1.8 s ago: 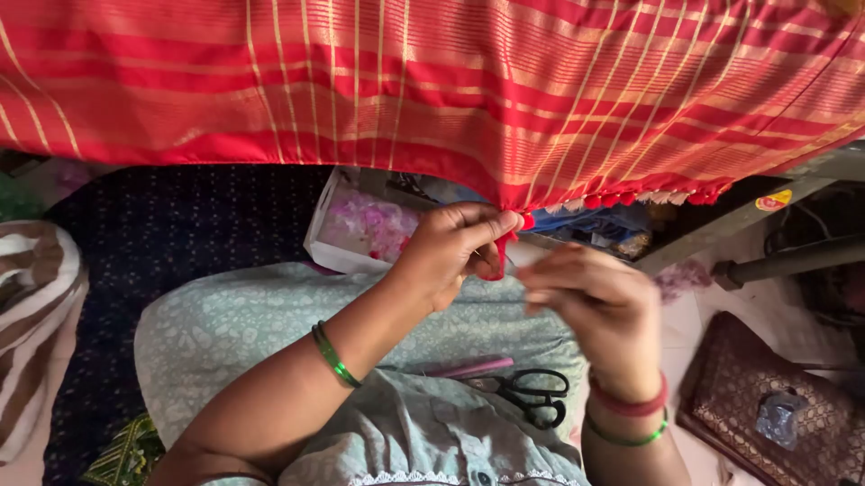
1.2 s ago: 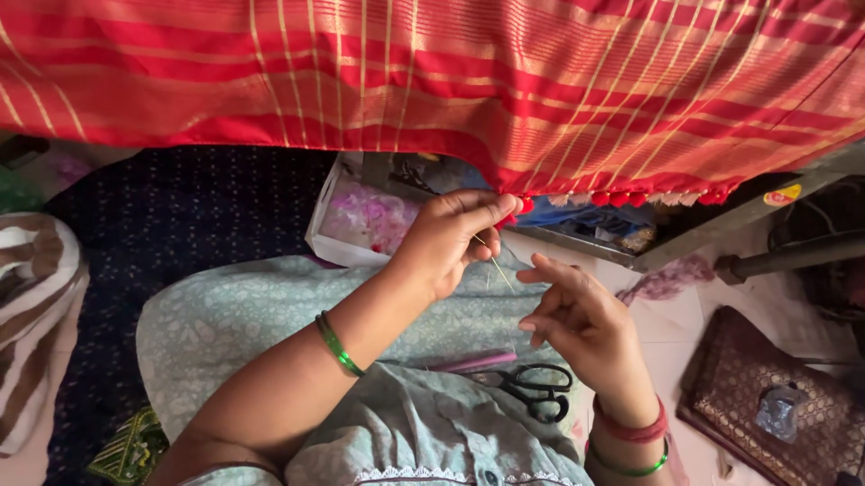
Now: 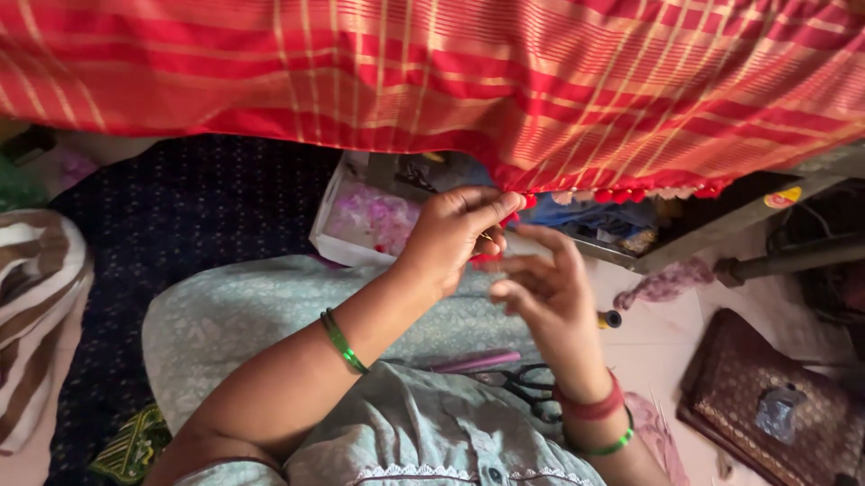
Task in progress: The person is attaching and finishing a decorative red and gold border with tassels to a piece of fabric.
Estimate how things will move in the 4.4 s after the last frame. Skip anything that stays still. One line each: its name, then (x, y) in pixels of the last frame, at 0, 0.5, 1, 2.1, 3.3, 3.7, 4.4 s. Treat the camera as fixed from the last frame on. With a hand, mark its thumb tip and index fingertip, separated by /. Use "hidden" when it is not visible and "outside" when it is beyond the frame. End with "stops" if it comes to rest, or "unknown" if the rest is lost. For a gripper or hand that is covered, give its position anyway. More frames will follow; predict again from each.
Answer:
red silk thread bundle with needle: (487, 254) (465, 250) (465, 264) (474, 224) hidden (488, 209) (478, 249)
thin gold thread: (488, 239) (485, 241) (481, 244) hidden hidden (520, 223) hidden
red and gold striped saree: (453, 76) (461, 73) (458, 52) (481, 67) (469, 50) (471, 60) (460, 69)
left hand: (510, 200)/(515, 208) (520, 226)/(514, 230) (501, 202)/(511, 196) (517, 218)/(514, 210) (502, 207)/(501, 201) (513, 211)/(507, 208) (488, 188)/(484, 212)
right hand: (503, 279)/(519, 235) (554, 243)/(546, 233) (504, 175)/(488, 169) (560, 244)/(537, 234) (501, 175)/(487, 166) (535, 186)/(536, 173) (517, 204)/(519, 209)

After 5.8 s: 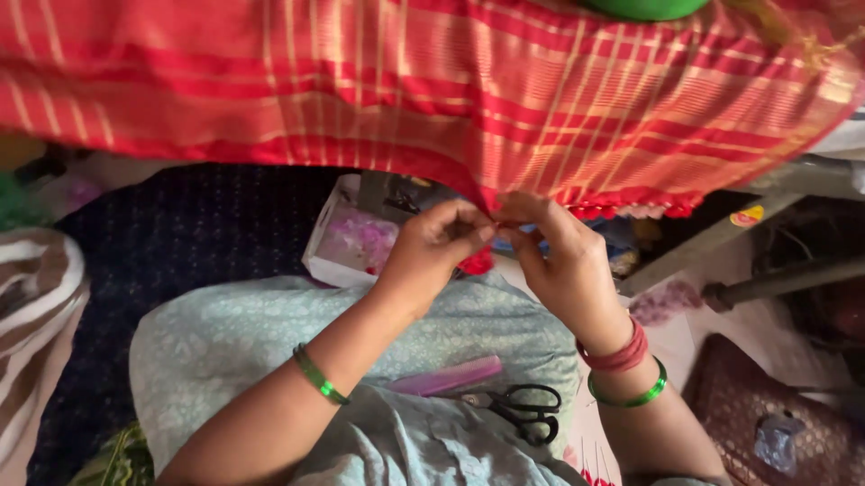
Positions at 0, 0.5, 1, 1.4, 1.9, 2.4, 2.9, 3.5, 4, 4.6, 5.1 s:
red silk thread bundle with needle: (476, 259) (482, 268) (489, 278) (471, 243) (478, 261) (458, 263) (475, 252) (457, 236) (458, 263) (483, 257) (480, 262)
left hand: (487, 231)/(486, 227) (486, 233)/(481, 231) (486, 258)/(487, 258) (487, 252)/(478, 241) (464, 220)/(486, 187) (477, 227)/(472, 219) (470, 203)/(457, 208) (490, 231)/(485, 222) (466, 225)/(462, 221) (489, 230)/(482, 225) (483, 235)/(483, 224)
right hand: (512, 225)/(510, 209) (506, 230)/(499, 214) (520, 201)/(525, 199) (502, 233)/(505, 229) (503, 230)/(508, 223) (505, 224)/(507, 218) (520, 230)/(495, 215) (511, 220)/(506, 212) (493, 229)/(479, 208) (504, 221)/(512, 197) (502, 224)/(496, 211)

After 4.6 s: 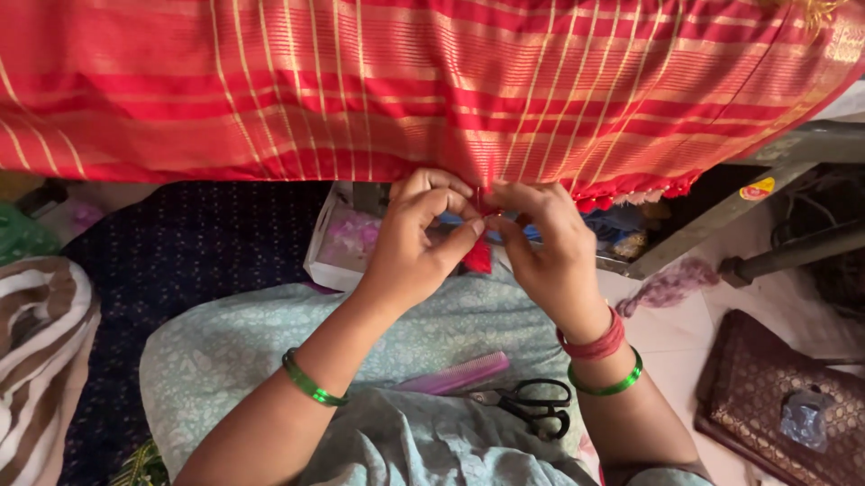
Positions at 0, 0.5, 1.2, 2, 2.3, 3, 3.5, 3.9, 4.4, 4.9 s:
black-handled scissors: (522, 401) (522, 401) (522, 401) (522, 401) (522, 401) (522, 401) (522, 401) (518, 427) (594, 450) (584, 328)
red silk thread bundle with needle: (477, 254) (474, 259) (470, 267) (466, 264) (473, 260) (477, 277) (464, 230) (477, 255) (486, 199) (479, 248)
thin gold thread: hidden hidden (494, 231) (502, 236) (493, 240) (488, 238) (460, 271) (470, 238) (484, 195) (485, 200)
red and gold striped saree: (426, 89) (428, 86) (439, 85) (425, 91) (433, 95) (433, 102) (426, 107) (462, 107) (443, 95) (438, 99)
left hand: (482, 226)/(475, 221) (476, 231)/(475, 220) (488, 230)/(483, 224) (480, 242)/(479, 235) (486, 241)/(480, 239) (468, 218)/(460, 221) (464, 249)/(462, 248) (492, 201)/(484, 207) (477, 203)/(466, 211) (471, 208)/(462, 212)
right hand: (498, 216)/(504, 191) (496, 219)/(488, 206) (506, 230)/(511, 228) (526, 243)/(528, 236) (502, 247)/(504, 233) (513, 240)/(522, 240) (485, 321)/(479, 316) (546, 461)/(537, 433) (601, 484)/(576, 454) (610, 377)/(609, 365)

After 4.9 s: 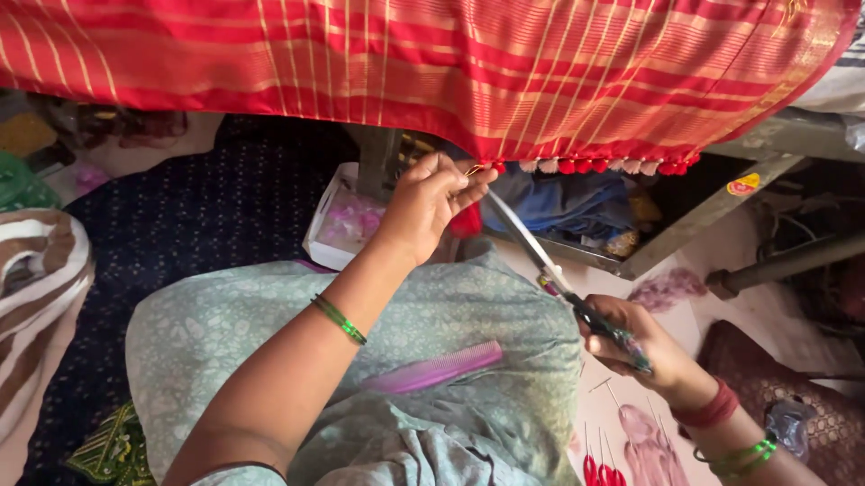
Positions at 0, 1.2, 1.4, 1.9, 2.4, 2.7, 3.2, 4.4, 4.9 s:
black-handled scissors: (565, 294) (571, 279) (602, 263) (601, 234) (583, 205) (564, 206) (562, 206) (487, 372) (487, 372)
red silk thread bundle with needle: (466, 216) (453, 213) (457, 210) (469, 221) (464, 221) (459, 234) (459, 228) (382, 323) (408, 210)
red and gold striped saree: (432, 68) (437, 66) (441, 64) (436, 55) (430, 54) (428, 56) (426, 54) (408, 97) (408, 97)
left hand: (461, 177)/(451, 179) (459, 156)/(450, 154) (485, 154)/(486, 160) (477, 173)/(487, 182) (475, 182)/(487, 186) (473, 184)/(484, 186) (472, 185)/(483, 188) (366, 351)/(376, 360) (349, 249)/(319, 217)
right hand: (589, 344)/(589, 338) (573, 328)/(583, 315) (604, 316)/(615, 299) (615, 295)/(634, 249) (603, 267)/(620, 221) (577, 266)/(606, 228) (591, 255)/(603, 228) (402, 297)/(383, 296) (445, 196)/(427, 177)

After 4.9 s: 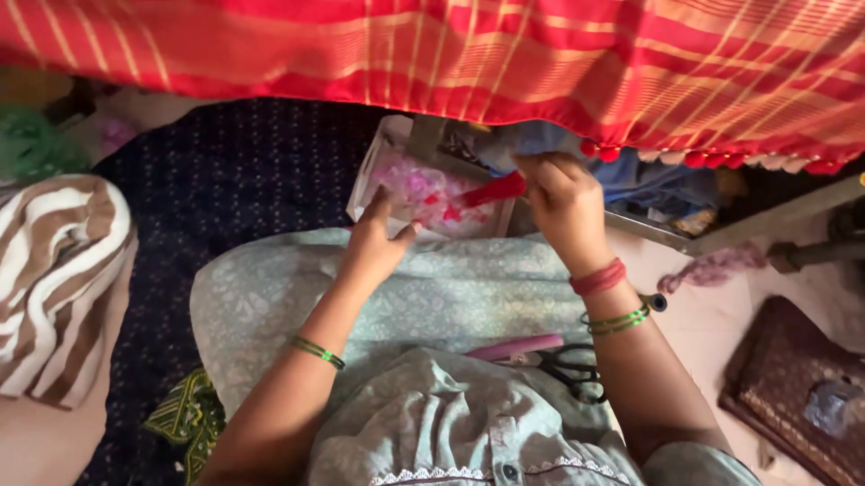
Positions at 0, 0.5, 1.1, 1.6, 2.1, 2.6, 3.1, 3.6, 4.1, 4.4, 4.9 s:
red silk thread bundle with needle: (492, 190) (486, 211) (718, 292) (733, 319) (694, 304) (599, 245) (693, 261) (632, 216) (526, 223) (542, 224) (561, 226)
red and gold striped saree: (514, 61) (514, 61) (514, 61) (514, 61) (514, 61) (514, 61) (514, 61) (570, 29) (562, 31) stops
left hand: (417, 224)/(388, 187) (492, 236)/(490, 232) (538, 283)/(547, 291) (460, 216)/(458, 222) (557, 249)/(557, 228) (603, 286)/(611, 204) (500, 234)/(499, 219) (589, 157)/(596, 176) (556, 184)/(560, 187) (549, 192)/(553, 192) (557, 193)/(564, 197)
right hand: (534, 178)/(518, 156) (501, 203)/(504, 197) (839, 282)/(838, 286) (843, 298)/(851, 310) (767, 292)/(781, 307) (589, 248)/(595, 236) outside (639, 220)/(643, 212) (574, 198)/(566, 194) (569, 212)/(563, 206) (578, 210)/(569, 201)

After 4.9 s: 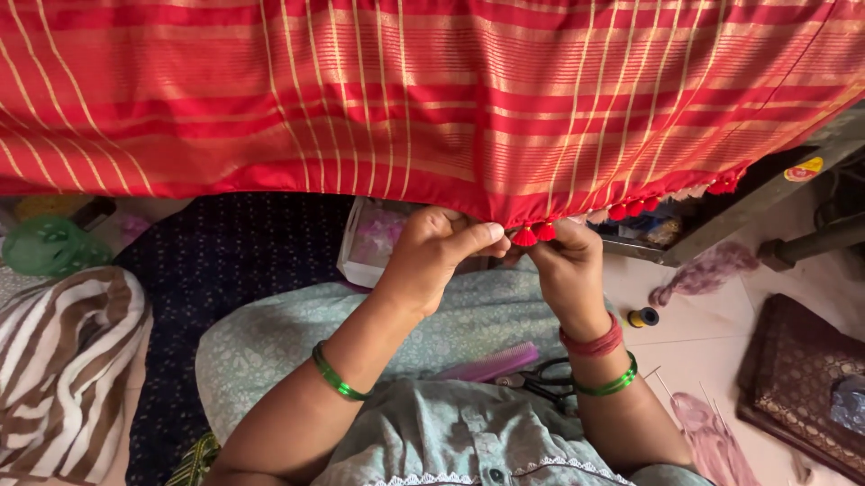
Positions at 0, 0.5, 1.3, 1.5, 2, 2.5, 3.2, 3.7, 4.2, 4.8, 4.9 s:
red silk thread bundle with needle: (511, 254) (476, 261) (496, 248) (497, 247) (502, 220) (504, 231) (600, 136) (600, 286) (488, 246) (502, 245) (500, 236)
red and gold striped saree: (446, 103) (438, 97) (415, 82) (414, 77) (405, 78) (409, 83) (423, 94) (423, 104) (422, 94) (455, 130) (450, 157)
left hand: (493, 227)/(502, 229) (490, 212)/(503, 237) (511, 209)/(519, 218) (495, 211)/(500, 216) (498, 193)/(511, 202) (501, 199)/(512, 207) (490, 194)/(498, 199) (493, 234)/(502, 215) (488, 227)/(504, 231) (494, 202)/(497, 194) (496, 201)/(497, 196)
right hand: (524, 237)/(513, 231) (509, 233)/(508, 218) (533, 216)/(551, 177) (509, 226)/(498, 218) (552, 178)/(557, 188) (560, 169)/(568, 176) (817, 34)/(805, 27) (779, 319)/(748, 314) (515, 279)/(500, 275) (524, 219)/(508, 223) (523, 228)/(513, 252)

